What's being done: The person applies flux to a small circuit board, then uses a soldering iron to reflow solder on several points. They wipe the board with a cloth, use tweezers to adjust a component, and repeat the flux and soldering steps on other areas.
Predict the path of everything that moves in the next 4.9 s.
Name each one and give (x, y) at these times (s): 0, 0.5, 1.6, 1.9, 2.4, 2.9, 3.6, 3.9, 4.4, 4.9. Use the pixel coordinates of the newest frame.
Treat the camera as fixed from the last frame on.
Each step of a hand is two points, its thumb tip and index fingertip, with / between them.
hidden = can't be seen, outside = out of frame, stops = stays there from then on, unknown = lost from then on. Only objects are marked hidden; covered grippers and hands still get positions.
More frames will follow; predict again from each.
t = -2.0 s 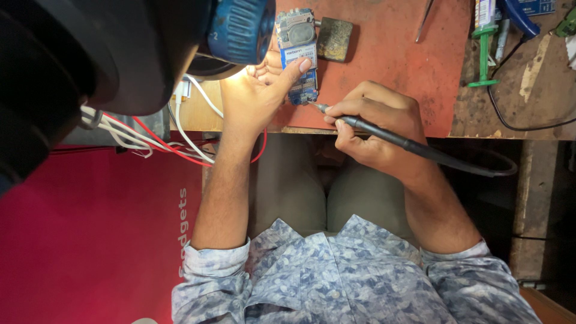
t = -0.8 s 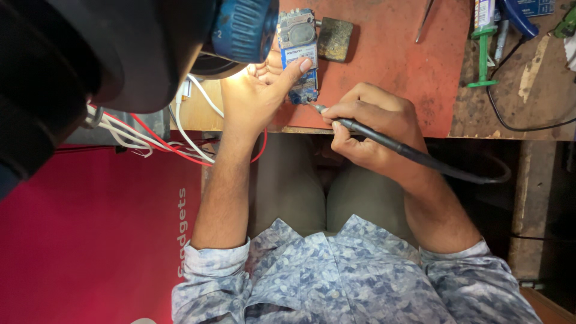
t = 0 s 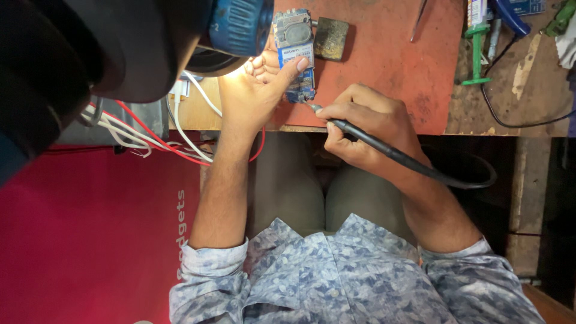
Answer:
small blue phone circuit board: (295, 55) (294, 55) (235, 103) (329, 67) (339, 46) (337, 44) (340, 45) stops
black soldering iron: (369, 139) (371, 138) outside (463, 169) (417, 145) (410, 138) (416, 134) (426, 128) (425, 127) (420, 135)
left hand: (301, 62)/(294, 63) (300, 64)/(293, 68) (239, 108)/(220, 92) (337, 73)/(323, 41) (343, 57)/(340, 24) (342, 54)/(334, 3) (344, 56)/outside (344, 57)/outside (343, 56)/(333, 8) (345, 56)/(335, 9)
right hand: (336, 123)/(325, 112) (335, 126)/(326, 113) outside/(575, 99) (432, 137)/(427, 125) (382, 118)/(387, 106) (380, 114)/(381, 101) (379, 110)/(379, 101) (382, 108)/(380, 96) (383, 107)/(380, 98) (378, 114)/(376, 100)

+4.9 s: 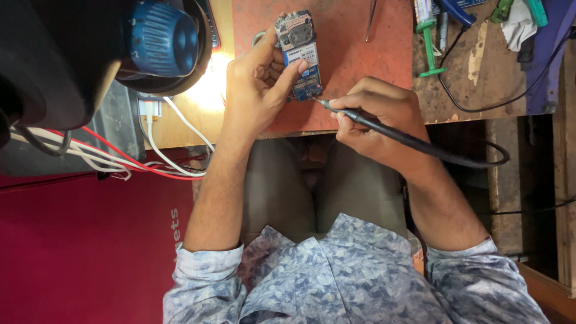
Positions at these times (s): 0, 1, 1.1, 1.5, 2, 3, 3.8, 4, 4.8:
small blue phone circuit board: (300, 55) (304, 53) (303, 55) (303, 46) (316, 75) (328, 95) (321, 89) stops
black soldering iron: (383, 130) (379, 140) (378, 140) outside hidden hidden hidden hidden hidden
left hand: (304, 63)/(287, 21) (308, 60)/(298, 26) (306, 61)/(298, 30) (286, 42)/(287, 29) (299, 79)/(291, 91) (343, 108)/(343, 78) (332, 106)/(336, 88) stops
right hand: (341, 114)/(336, 101) (344, 122)/(338, 107) (346, 123)/(341, 108) (575, 84)/(568, 79) unknown

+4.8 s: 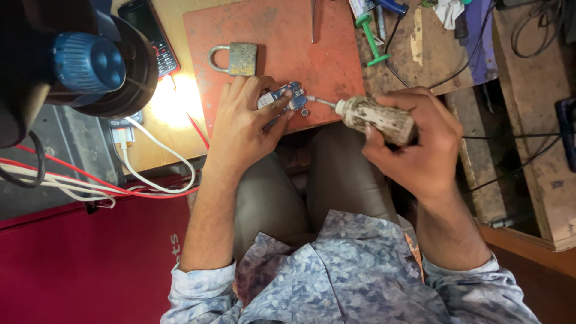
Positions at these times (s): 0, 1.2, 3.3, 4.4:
dirty squeeze bottle with needle nozzle: (377, 120) (439, 8) (430, 14) (430, 14)
right hand: (375, 129)/(389, 100) (419, 18)/outside (515, 1)/(501, 3) (345, 128)/(343, 101)

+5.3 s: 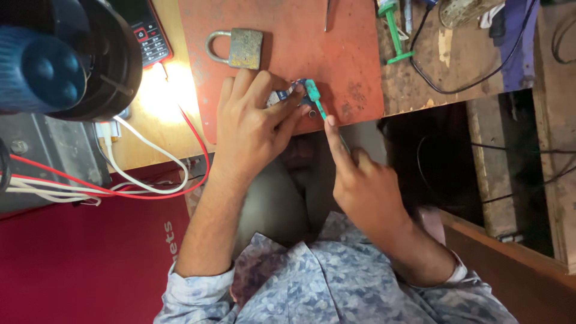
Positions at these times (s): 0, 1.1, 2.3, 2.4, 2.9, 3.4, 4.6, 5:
small blue phone circuit board: (283, 96) (281, 95) (282, 96) (282, 96) (280, 98) (281, 97) (278, 109) (331, 204)
green toothbrush: (325, 117) (327, 119) (322, 109) (322, 111) (325, 121) (321, 109) (335, 25) (335, 25)
left hand: (305, 110)/(300, 91) (307, 109)/(301, 88) (305, 110)/(300, 91) (305, 110)/(300, 90) (307, 111)/(300, 90) (306, 111)/(300, 89) (288, 122)/(279, 98) (336, 210)/(333, 173)
right hand: (345, 162)/(328, 116) (350, 167)/(332, 120) (350, 154)/(329, 110) (350, 157)/(330, 115) (349, 162)/(329, 115) (343, 155)/(327, 111) (351, 98)/(352, 68) (355, 189)/(366, 146)

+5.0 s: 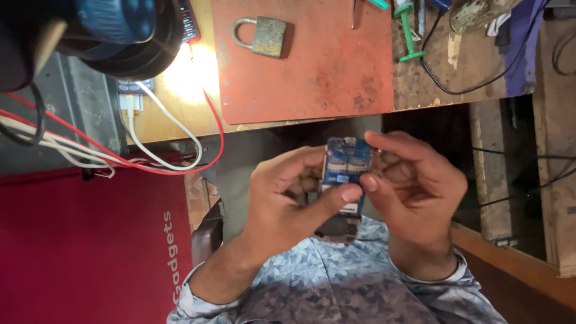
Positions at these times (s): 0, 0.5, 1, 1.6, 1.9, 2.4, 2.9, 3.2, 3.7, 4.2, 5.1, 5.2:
small blue phone circuit board: (343, 187) (352, 217) (358, 233) (357, 245) (358, 247) (349, 240) (318, 265) (316, 276) (324, 276) (285, 123) (296, 106) (296, 107)
green toothbrush: (378, 4) (378, 4) (378, 4) (378, 4) (378, 4) (378, 4) (378, 4) (378, 4) (378, 4) (378, 4) outside outside
left hand: (347, 191)/(346, 157) (361, 229)/(357, 185) (367, 247)/(362, 197) (365, 260)/(365, 207) (363, 262)/(365, 215) (359, 258)/(352, 204) (326, 275)/(302, 224) (320, 287)/(295, 235) (324, 281)/(309, 235) (289, 114)/(284, 85) (299, 93)/(291, 68) (299, 93)/(291, 68)
right hand: (366, 176)/(378, 135) (377, 205)/(393, 172) (385, 219)/(401, 181) (384, 236)/(400, 194) (387, 241)/(404, 196) (375, 224)/(388, 187) (347, 233)/(344, 198) (347, 242)/(344, 205) (352, 250)/(354, 205) (421, 109)/(440, 84) (385, 19)/(364, 1) (367, 26)/(351, 13)

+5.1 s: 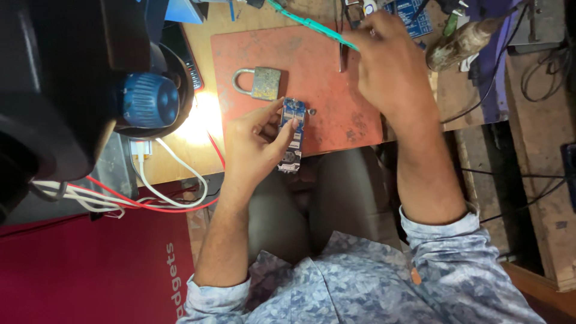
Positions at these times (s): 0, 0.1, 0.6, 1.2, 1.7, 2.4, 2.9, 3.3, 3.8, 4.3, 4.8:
green toothbrush: (314, 25) (311, 25) (320, 60) stops
metal tweezers: (342, 38) (342, 38) (379, 74) (357, 112) (371, 123) (340, 150) (335, 150) (334, 150) (335, 150) (337, 148) (350, 137)
left hand: (294, 122)/(285, 100) (294, 122)/(285, 100) (294, 122)/(286, 104) (296, 122)/(289, 111) (284, 139)/(285, 116) (298, 154)/(279, 121) stops
right hand: (368, 55)/(348, 40) (352, 61)/(337, 50) (379, 70)/(386, 65) (359, 113)/(367, 100) (357, 119)/(363, 110) (322, 148)/(337, 139) (318, 150)/(330, 139) (316, 149)/(328, 139) (317, 150)/(328, 138) (316, 144)/(327, 136) (333, 131)/(343, 124)

